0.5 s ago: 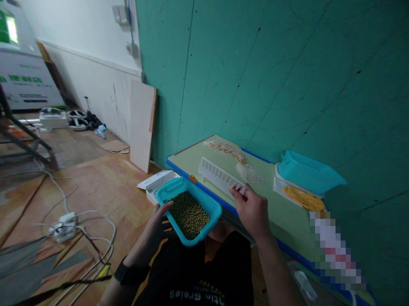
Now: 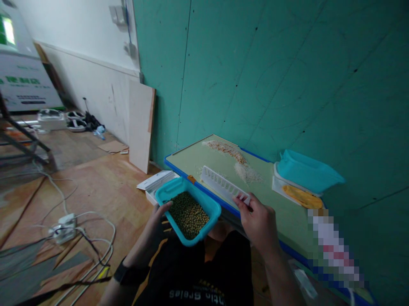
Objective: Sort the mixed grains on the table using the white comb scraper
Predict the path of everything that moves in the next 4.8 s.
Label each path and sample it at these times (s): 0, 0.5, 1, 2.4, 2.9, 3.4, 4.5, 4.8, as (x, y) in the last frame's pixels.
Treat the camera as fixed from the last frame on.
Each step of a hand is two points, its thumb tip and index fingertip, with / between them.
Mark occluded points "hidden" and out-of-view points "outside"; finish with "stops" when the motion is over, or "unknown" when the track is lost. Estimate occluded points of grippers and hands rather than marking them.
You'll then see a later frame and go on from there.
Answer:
right hand: (236, 196)/(235, 201) (236, 198)/(233, 202) (240, 202)/(236, 206) (239, 202)/(237, 207) (243, 198)/(242, 202) (239, 190)/(237, 196) (229, 199)/(227, 201) (229, 198)/(227, 199)

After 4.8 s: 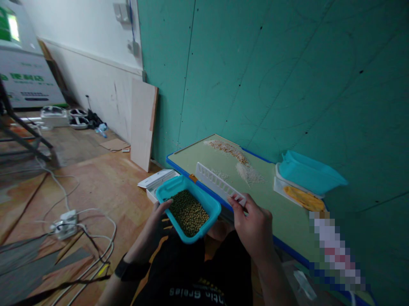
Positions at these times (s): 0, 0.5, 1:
white comb scraper: (220, 184) (212, 181) (190, 178)
right hand: (231, 197)/(229, 199) (226, 191)/(223, 197) (209, 191)/(199, 187)

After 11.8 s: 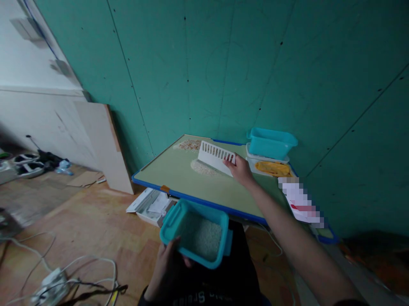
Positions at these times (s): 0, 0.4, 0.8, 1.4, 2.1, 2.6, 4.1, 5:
white comb scraper: (216, 158) (215, 163) (208, 164) (209, 163) (208, 165) (207, 166) (230, 181) (220, 182)
teal container of rice: (196, 233) (194, 233) (191, 233) (194, 228) (196, 232) (195, 231) (189, 222) (187, 221)
pile of white rice: (202, 167) (202, 172) (204, 175) (204, 175) (204, 176) (203, 178) (195, 166) (195, 166)
left hand: (182, 233)/(181, 252) (179, 232)/(181, 260) (177, 235)/(171, 264) (179, 225)/(176, 254) (182, 231)/(178, 260) (180, 230)/(179, 259) (176, 222)/(174, 247) (176, 218)/(171, 243)
right hand: (224, 161)/(224, 160) (223, 163)/(225, 164) (217, 165)/(218, 165) (215, 165)/(217, 166) (215, 166)/(217, 168) (215, 167)/(217, 168) (237, 178)/(241, 176) (229, 179)/(232, 176)

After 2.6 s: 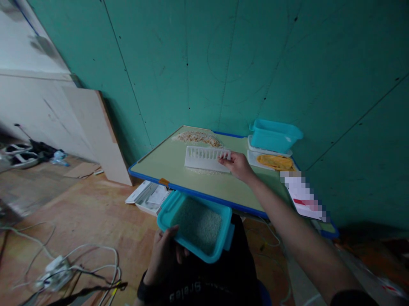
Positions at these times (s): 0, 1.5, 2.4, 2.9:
white comb scraper: (208, 159) (232, 174) (221, 175) hidden
teal container of rice: (195, 225) (189, 217) (187, 215) (183, 214)
pile of white rice: (204, 171) (195, 159) stops
left hand: (180, 224)/(179, 253) (176, 216)/(174, 242) (175, 212)/(171, 237) (171, 212)/(169, 237)
right hand: (216, 159)/(218, 161) (240, 172)/(243, 169) (231, 173)/(234, 169) unknown

